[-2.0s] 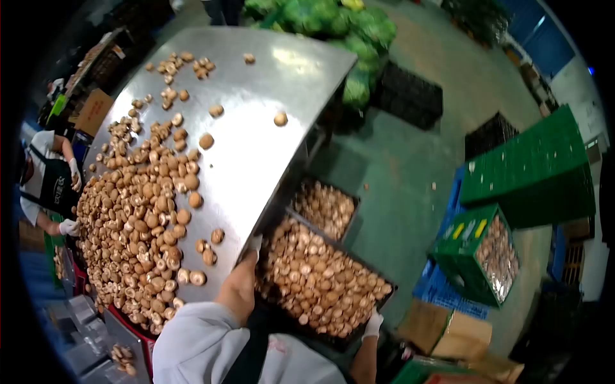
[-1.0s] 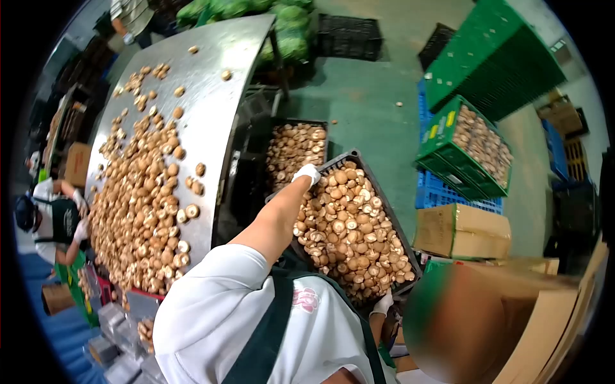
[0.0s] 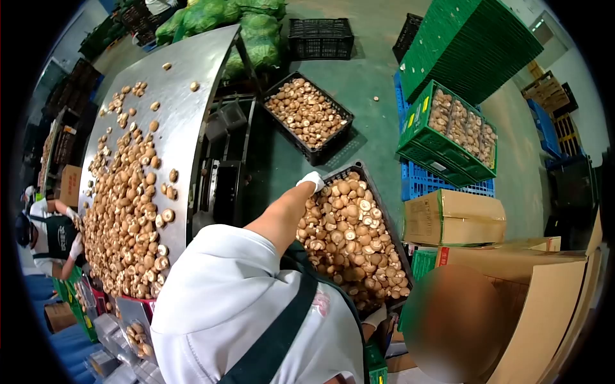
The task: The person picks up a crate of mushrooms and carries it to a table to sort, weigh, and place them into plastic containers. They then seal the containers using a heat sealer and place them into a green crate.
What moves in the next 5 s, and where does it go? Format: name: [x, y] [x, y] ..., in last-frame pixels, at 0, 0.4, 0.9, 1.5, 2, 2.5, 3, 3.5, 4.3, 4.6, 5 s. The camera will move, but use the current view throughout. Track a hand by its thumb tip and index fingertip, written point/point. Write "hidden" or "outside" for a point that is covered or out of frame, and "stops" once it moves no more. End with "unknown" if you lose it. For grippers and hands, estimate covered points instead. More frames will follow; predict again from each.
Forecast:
black crate of mushrooms: [352, 240] [354, 239] [342, 245] [325, 247] [298, 238] [279, 227] [282, 210] [285, 205] [265, 203] stops
left hand: [321, 183]/[320, 181] [335, 182]/[332, 181] [319, 185]/[316, 182] [288, 191]/[289, 188] [246, 194]/[247, 194] [225, 212]/[225, 212] [236, 202]/[235, 201] [244, 196]/[244, 197] [243, 245]/[244, 247] [195, 235]/[198, 233] [137, 255]/[128, 247]
right hand: [384, 299]/[377, 295] [377, 303]/[369, 300] [370, 304]/[365, 299] [371, 307]/[365, 302] [364, 285]/[361, 282] [348, 243]/[344, 245] [343, 223]/[343, 227] [335, 215]/[335, 219] [247, 238]/[249, 239] [277, 233]/[281, 233] [190, 193]/[191, 188]

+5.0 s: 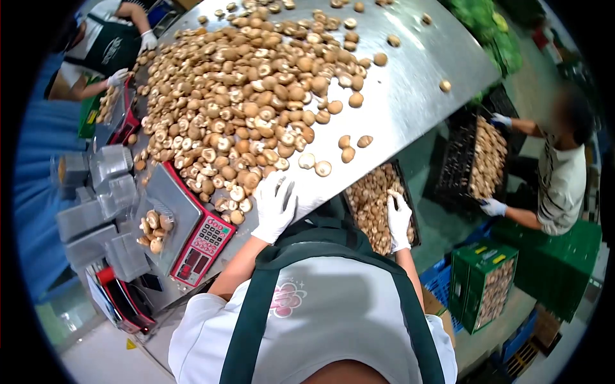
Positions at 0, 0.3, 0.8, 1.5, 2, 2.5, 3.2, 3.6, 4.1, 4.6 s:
left hand: [295, 197]/[291, 181] [291, 192]/[278, 168] [281, 144]/[269, 113] [227, 101]/[194, 92] [254, 151]/[222, 139] [256, 142]/[229, 129] stops
right hand: [388, 198]/[389, 191] [339, 158]/[358, 136] [296, 119]/[305, 93] [317, 71]/[316, 56] [334, 84]/[341, 66] [292, 92]/[290, 75] [301, 93]/[297, 76] [273, 88]/[256, 81] [272, 48]/[263, 44] [284, 45]/[278, 36]

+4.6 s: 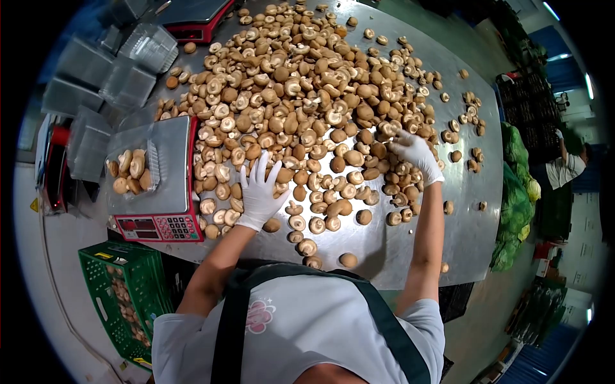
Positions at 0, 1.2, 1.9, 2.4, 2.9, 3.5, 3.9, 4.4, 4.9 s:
left hand: [288, 190]/[280, 163] [288, 190]/[276, 168] [286, 188]/[273, 168] [309, 215]/[304, 190] [252, 221]/[241, 202] [287, 191]/[268, 158] [318, 173]/[310, 139] [253, 91]/[235, 73] [263, 112]/[254, 102]
right hand: [391, 146]/[394, 128] [377, 144]/[381, 135] [356, 117]/[363, 104] [308, 157]/[316, 149] [347, 194]/[352, 181] [305, 183]/[300, 160] [344, 155]/[344, 129] [363, 191]/[374, 178] [366, 191]/[375, 177]

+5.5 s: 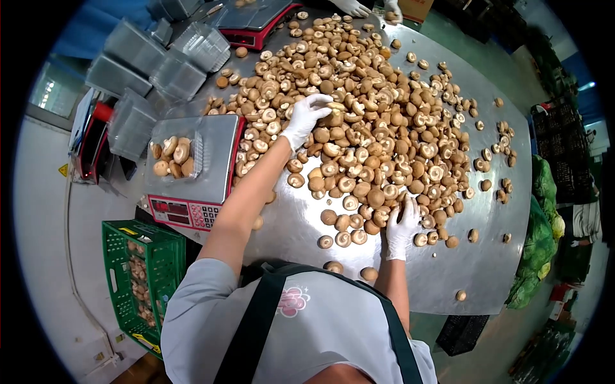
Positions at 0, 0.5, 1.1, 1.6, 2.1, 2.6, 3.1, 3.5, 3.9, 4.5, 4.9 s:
left hand: [330, 110]/[331, 102] [322, 137]/[329, 127] [319, 168]/[326, 165] [323, 163]/[324, 153] [361, 210]/[374, 214] [338, 228]/[351, 224] [365, 185]/[371, 179] [380, 184]/[388, 182] [380, 182]/[388, 180] [382, 184]/[390, 180] [398, 193]/[400, 181]
right hand: [398, 209]/[407, 196] [397, 211]/[406, 201] [443, 188]/[452, 186] [413, 198]/[423, 191] [376, 229]/[379, 218] [446, 186]/[454, 183] [485, 194]/[487, 192] [508, 192]/[516, 190] [510, 194]/[515, 191] [477, 165]/[479, 160] [432, 195]/[436, 172]

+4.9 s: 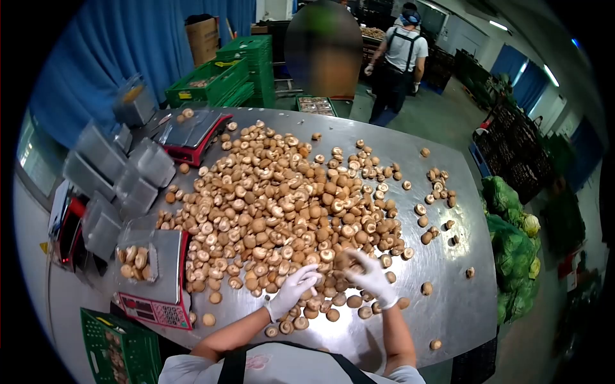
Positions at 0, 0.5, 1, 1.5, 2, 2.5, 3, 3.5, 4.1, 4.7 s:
brown mushroom: hidden [241, 308] [176, 294] [127, 263] stops
brown mushroom: hidden [282, 310] [204, 299] [146, 247] stops
left hand: [314, 279]/[318, 268] [238, 318]/[239, 303] [169, 305]/[157, 286] [120, 266]/[110, 249] [98, 258]/[97, 250] [110, 258]/[109, 249] [149, 282]/[149, 269] [227, 310]/[222, 288] [238, 298]/[224, 266] [229, 314]/[218, 289]
right hand: [346, 272]/[347, 251] [271, 317]/[268, 315] [189, 308]/[191, 294] [137, 265]/[137, 237] [227, 282]/[235, 270] [262, 303]/[270, 295] [324, 295]/[335, 288] [301, 264]/[330, 254] [238, 259]/[260, 242] [283, 289]/[289, 282]

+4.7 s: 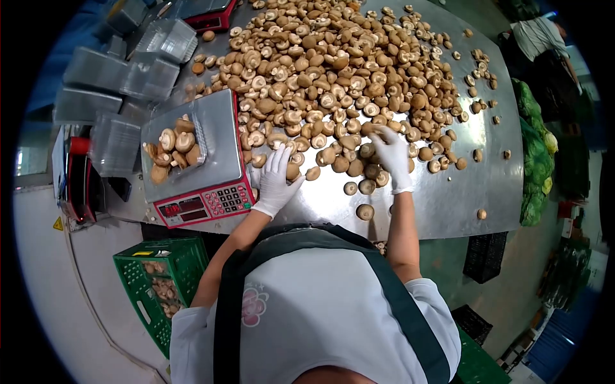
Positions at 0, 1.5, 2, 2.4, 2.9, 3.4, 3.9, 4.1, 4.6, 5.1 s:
right hand: [372, 135]/[374, 127] [417, 89]/[420, 82] [445, 103]/[449, 97] [444, 110]/[451, 110] [474, 106]/[465, 102] [454, 95]/[458, 97] [475, 87]/[468, 88] [457, 82]/[459, 80] [447, 93]/[451, 87] [452, 94]/[455, 93]

